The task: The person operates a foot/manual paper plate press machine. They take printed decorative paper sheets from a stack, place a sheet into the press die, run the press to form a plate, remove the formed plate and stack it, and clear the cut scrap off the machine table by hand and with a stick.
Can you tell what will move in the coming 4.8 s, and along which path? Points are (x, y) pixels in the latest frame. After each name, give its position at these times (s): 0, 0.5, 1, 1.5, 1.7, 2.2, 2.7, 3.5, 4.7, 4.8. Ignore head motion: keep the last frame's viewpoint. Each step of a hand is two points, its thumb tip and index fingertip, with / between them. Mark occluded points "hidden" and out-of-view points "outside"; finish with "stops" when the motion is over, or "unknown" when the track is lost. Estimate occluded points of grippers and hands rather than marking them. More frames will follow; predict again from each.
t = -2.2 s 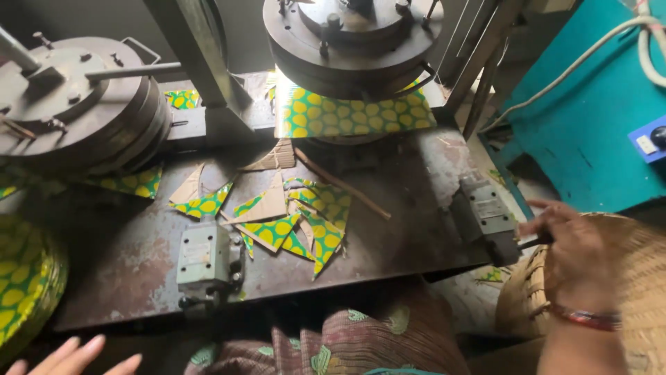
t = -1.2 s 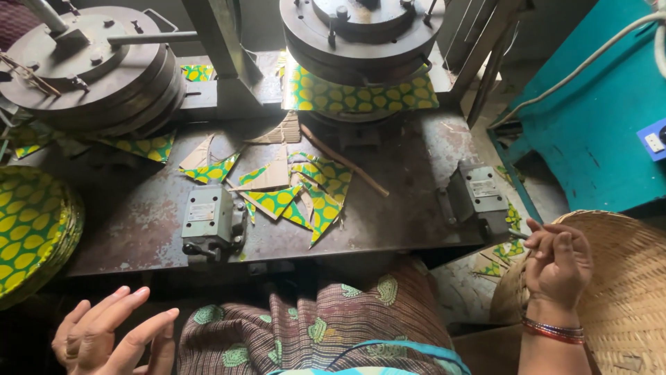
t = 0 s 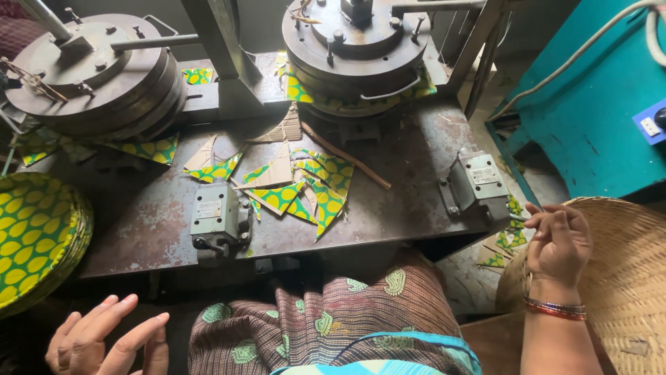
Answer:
leaf-print paper offcut: (151, 150) (151, 150) (151, 150) (151, 150) (151, 150) (151, 150) (121, 153) (25, 211) (227, 124) (227, 124)
left hand: (159, 327)/(157, 320) (152, 333)/(149, 325) (147, 335)/(143, 327) outside/(125, 366) outside/(113, 370) (87, 311)/(74, 300) (73, 163)/(88, 161) (48, 273)/(26, 246) (146, 157)/(134, 142) (148, 135)/(132, 120)
right hand: (562, 213)/(550, 213) (563, 211)/(552, 211) (569, 206)/(558, 207) (419, 160)/(426, 153) (256, 241)/(236, 215) (190, 223)/(190, 204) (199, 213)/(198, 201) (194, 219)/(196, 207) (196, 274)/(178, 250) (222, 259)/(207, 235)

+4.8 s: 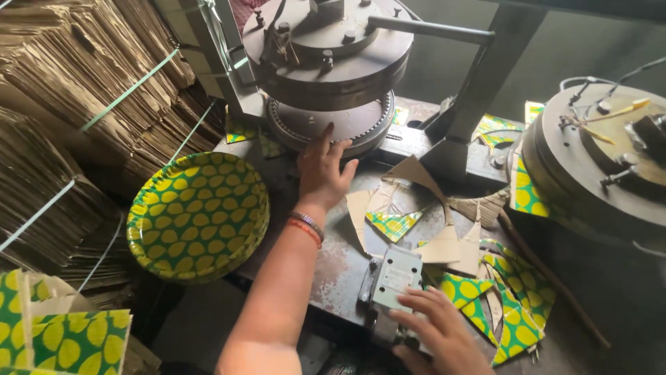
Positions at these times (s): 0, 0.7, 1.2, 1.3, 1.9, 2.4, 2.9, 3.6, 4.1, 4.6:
leaf-print paper plate: hidden hidden (330, 112) (332, 112) (350, 156) (265, 201) (211, 208) (230, 200) stops
left hand: (355, 163)/(350, 144) (361, 154)/(352, 157) (363, 145)/(352, 143) (363, 142)/(351, 133) (358, 210)/(359, 209) (271, 286)/(277, 271) (232, 267)/(231, 254) outside outside outside
right hand: (397, 348)/(395, 313) (468, 328)/(467, 304) (470, 341)/(464, 320) (465, 344)/(462, 323) (447, 360)/(450, 332) (451, 358)/(451, 334) (453, 360)/(455, 337) (448, 329)/(448, 316) outside outside

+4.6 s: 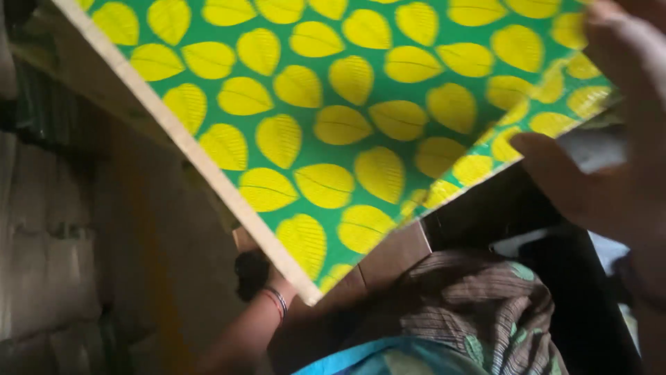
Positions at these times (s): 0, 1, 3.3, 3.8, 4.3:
square leaf-print paper sheet: (323, 109) outside outside outside outside
left hand: (320, 256)/(319, 241) (430, 311)/(437, 292) unknown
right hand: (531, 142)/(558, 88) outside outside outside outside

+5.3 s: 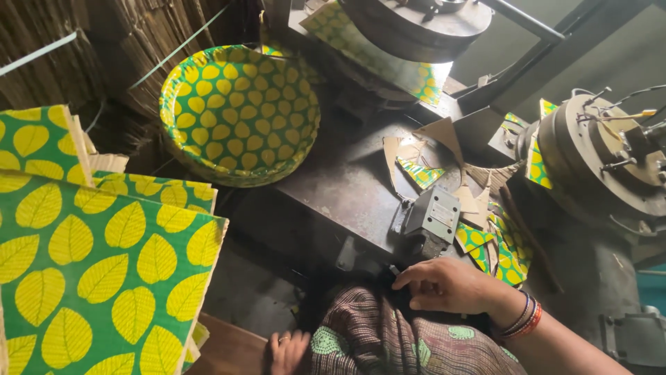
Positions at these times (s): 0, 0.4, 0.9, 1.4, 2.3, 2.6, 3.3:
black-handled valve lever: (398, 273) (392, 275) (392, 277) (392, 277) (405, 275) (421, 259) (421, 259)
right hand: (413, 307)/(397, 288) (411, 305)/(395, 285) (409, 304)/(393, 284) (410, 304)/(393, 284) (423, 286)/(410, 267) (432, 245)/(427, 226) (441, 189)/(447, 181)

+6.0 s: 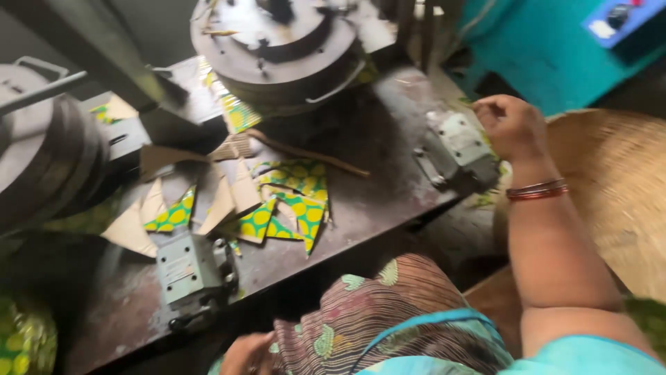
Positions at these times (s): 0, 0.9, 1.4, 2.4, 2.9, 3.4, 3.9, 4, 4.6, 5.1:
leaf-print paper offcut: (234, 109) (287, 123) (233, 237) (270, 227) (261, 234) (261, 234) (261, 234) (261, 234) (261, 234) hidden
leaf-print paper plate: hidden hidden hidden hidden (282, 72) (305, 91) (256, 196) (236, 215) outside outside
left hand: (273, 374)/(276, 362) (248, 151)/(256, 131) (188, 274)/(174, 247) (261, 276)/(255, 259) unknown
right hand: (475, 107)/(477, 105) (466, 120)/(469, 116) (452, 124)/(457, 121) (403, 140)/(406, 130) (329, 80)/(335, 81) (310, 158)/(299, 145) (314, 246)/(294, 247) (303, 263)/(281, 265) outside outside

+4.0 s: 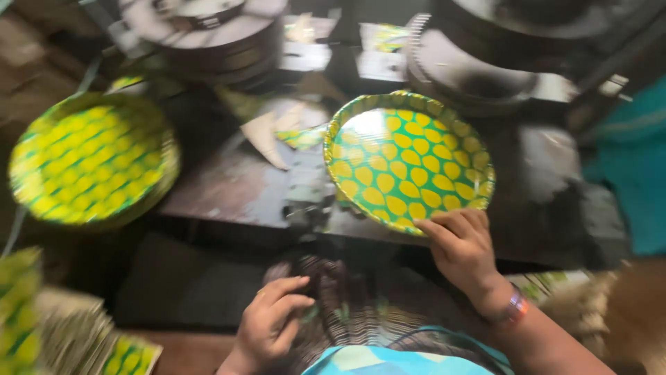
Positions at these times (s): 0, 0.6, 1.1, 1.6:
leaf-print paper plate: (409, 162) (100, 209) (36, 207) outside
left hand: (293, 315)/(305, 301) (254, 358)/(237, 341) (264, 353)/(258, 331) (261, 371)/(252, 337)
right hand: (431, 231)/(418, 222) (181, 242)/(160, 247) (127, 231)/(110, 232) outside

